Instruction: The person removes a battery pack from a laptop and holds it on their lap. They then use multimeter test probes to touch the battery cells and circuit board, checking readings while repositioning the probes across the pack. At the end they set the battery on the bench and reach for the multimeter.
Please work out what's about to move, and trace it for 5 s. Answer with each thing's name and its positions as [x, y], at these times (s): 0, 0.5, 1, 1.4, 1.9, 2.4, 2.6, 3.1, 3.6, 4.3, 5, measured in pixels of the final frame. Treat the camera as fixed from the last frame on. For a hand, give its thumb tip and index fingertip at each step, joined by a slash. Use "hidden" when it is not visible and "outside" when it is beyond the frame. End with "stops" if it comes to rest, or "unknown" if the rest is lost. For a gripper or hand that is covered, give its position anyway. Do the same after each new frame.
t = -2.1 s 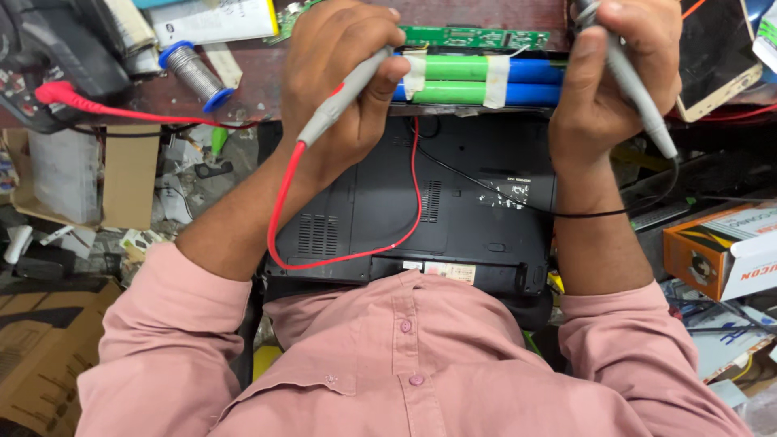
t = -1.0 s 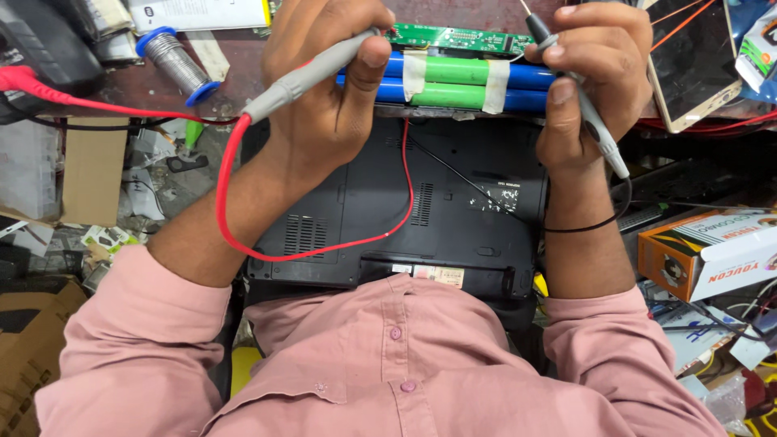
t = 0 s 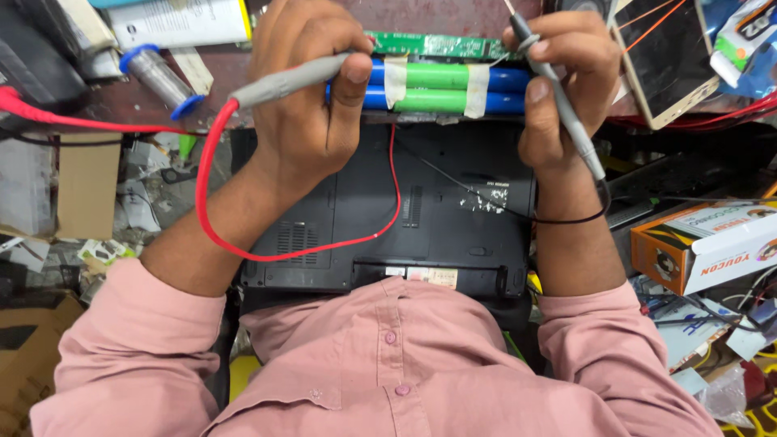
grey test probe with red lead: [295, 79] [293, 85] [299, 91] [307, 92] [308, 96] [241, 82] [250, 86] [290, 107] [302, 110] [294, 107] [291, 117]
grey test probe with black lead: [559, 96] [557, 103] [554, 108] stops
left hand: [370, 58]/[358, 47] [364, 69]/[359, 53] [369, 75]/[360, 59] [372, 75]/[363, 67] [370, 75]/[365, 67] [331, 43]/[331, 47] [336, 43]/[336, 43] [349, 76]/[353, 43] [364, 76]/[366, 45] [363, 73]/[365, 51] [360, 80]/[359, 45]
right hand: [532, 77]/[547, 48] [531, 82]/[544, 54] [524, 85]/[538, 60] [519, 83]/[524, 62] [525, 80]/[520, 63] [529, 82]/[521, 61] [524, 82]/[519, 65] [521, 80]/[519, 60] [520, 80]/[520, 56] stops

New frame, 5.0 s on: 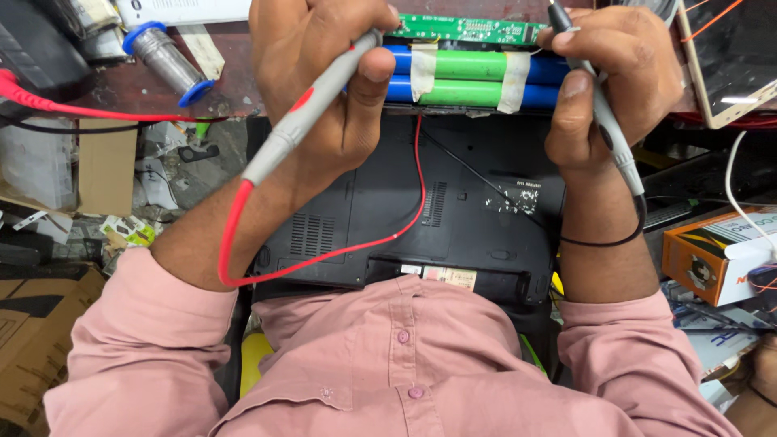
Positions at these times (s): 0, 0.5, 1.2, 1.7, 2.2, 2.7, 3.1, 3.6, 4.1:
grey test probe with red lead: [310, 106] [321, 106] [312, 133] [327, 107] [325, 136] [324, 117] [315, 135] [317, 150] [329, 149]
grey test probe with black lead: [600, 101] [597, 103] [591, 88] [598, 85] [605, 88] [601, 87] [599, 100] [592, 103] [615, 87]
narrow green circuit board: [469, 29] [467, 29] [467, 37] [469, 35] [468, 33] [467, 30] [460, 51] [465, 62] [470, 32]
left hand: [388, 67]/[388, 24] [393, 61]/[388, 28] [395, 83]/[387, 34] [399, 69]/[390, 36] [388, 90]/[393, 24] [387, 72]/[394, 22] [386, 85]/[385, 39] [393, 99]/[396, 57] [396, 92]/[394, 56]
right hand: [567, 64]/[569, 35] [568, 65]/[568, 35] [535, 41]/[557, 39] [540, 30]/[570, 52] [565, 32]/[580, 39] [567, 43]/[570, 47] [551, 62]/[570, 78] [541, 79]/[549, 95] [567, 24]/[585, 49]

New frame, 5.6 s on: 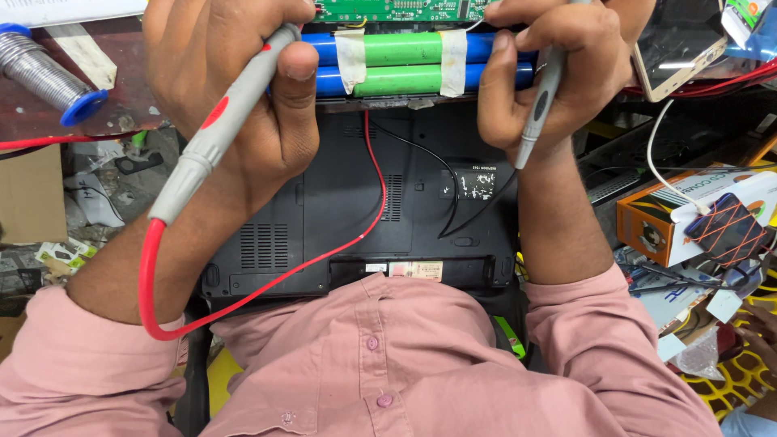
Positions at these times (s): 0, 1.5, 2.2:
grey test probe with red lead: [223, 121] [115, 124] [136, 153]
grey test probe with black lead: [549, 83] [557, 65] [572, 73]
left hand: [290, 66]/[296, 24] [232, 48]/[233, 6] [251, 71]/[253, 16]
right hand: [511, 31]/[533, 39] [529, 3]/[556, 21] [554, 8]/[569, 12]

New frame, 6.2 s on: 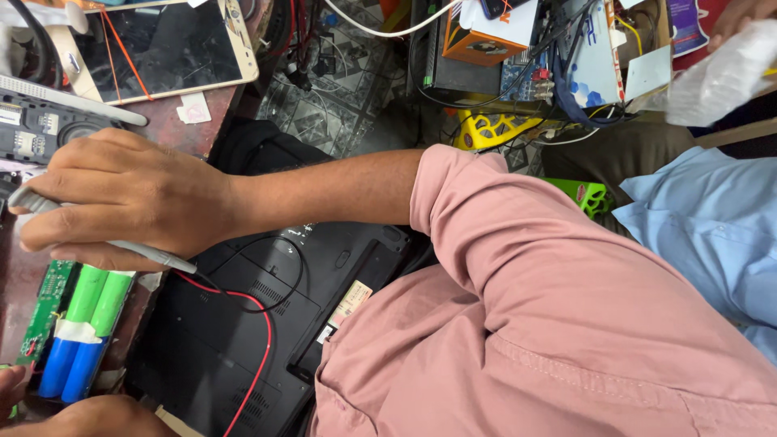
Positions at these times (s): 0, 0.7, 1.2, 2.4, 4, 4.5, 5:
grey test probe with red lead: hidden hidden hidden [36, 430] outside outside [2, 369]
grey test probe with black lead: [103, 233] [97, 234] [101, 238] [205, 133] hidden hidden [152, 73]
blue and green cell battery pack: [92, 303] [92, 303] [92, 303] [92, 303] [76, 296] [140, 233] [102, 262]
left hand: outside/[23, 378] outside/[31, 381] outside/[31, 382] [6, 399]/[15, 351] [4, 374]/[30, 347] unknown
right hand: [63, 255]/[31, 240] [88, 258]/[9, 244] [74, 251]/[28, 240] [124, 125]/[133, 115] unknown

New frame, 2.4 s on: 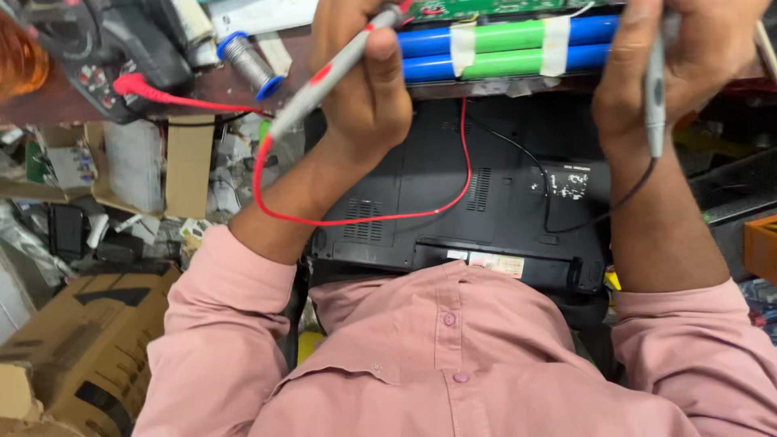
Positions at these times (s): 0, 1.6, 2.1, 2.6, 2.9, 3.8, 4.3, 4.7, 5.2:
grey test probe with red lead: [330, 73] [298, 23] [335, 15] [372, 7] [393, 3] [354, 19] [347, 22] [350, 23] [349, 84]
grey test probe with black lead: [654, 75] hidden hidden [734, 5] [741, 8] [766, 17] [759, 17] [768, 89] [683, 80]
left hand: [385, 40]/[388, 8] [389, 18]/[390, 18] unknown

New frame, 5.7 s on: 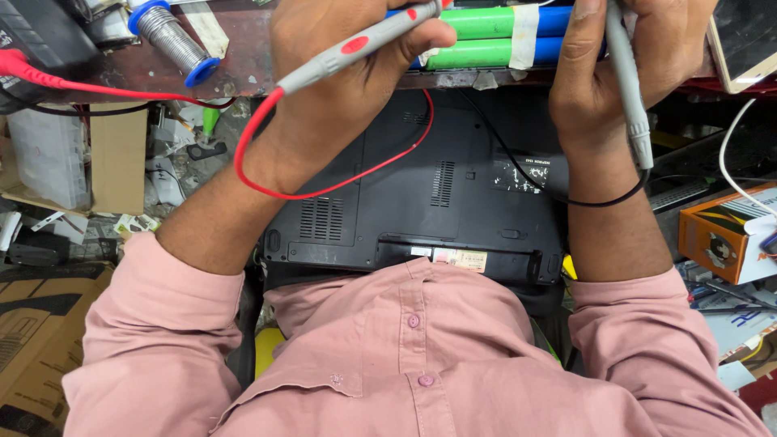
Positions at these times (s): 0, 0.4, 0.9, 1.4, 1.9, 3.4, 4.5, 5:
grey test probe with red lead: [356, 47] [357, 45] [353, 47] [360, 47] [376, 40] [372, 46] [388, 19] [368, 43]
grey test probe with black lead: [628, 75] [630, 80] [661, 107] [659, 105] [661, 99] [572, 74] [571, 63] [565, 81]
left hand: [444, 44]/[419, 10] [442, 36]/[414, 17] [440, 34]/[403, 29] [444, 30]/[399, 35] [438, 29]/[433, 3] [450, 29]/outside [450, 6]/outside [446, 22]/outside
right hand: outside outside/[621, 3] [611, 19]/[619, 26] [603, 13]/[611, 16] [605, 3]/[615, 3] [529, 24]/[549, 22] [518, 4]/[543, 3] [512, 20]/[541, 20]

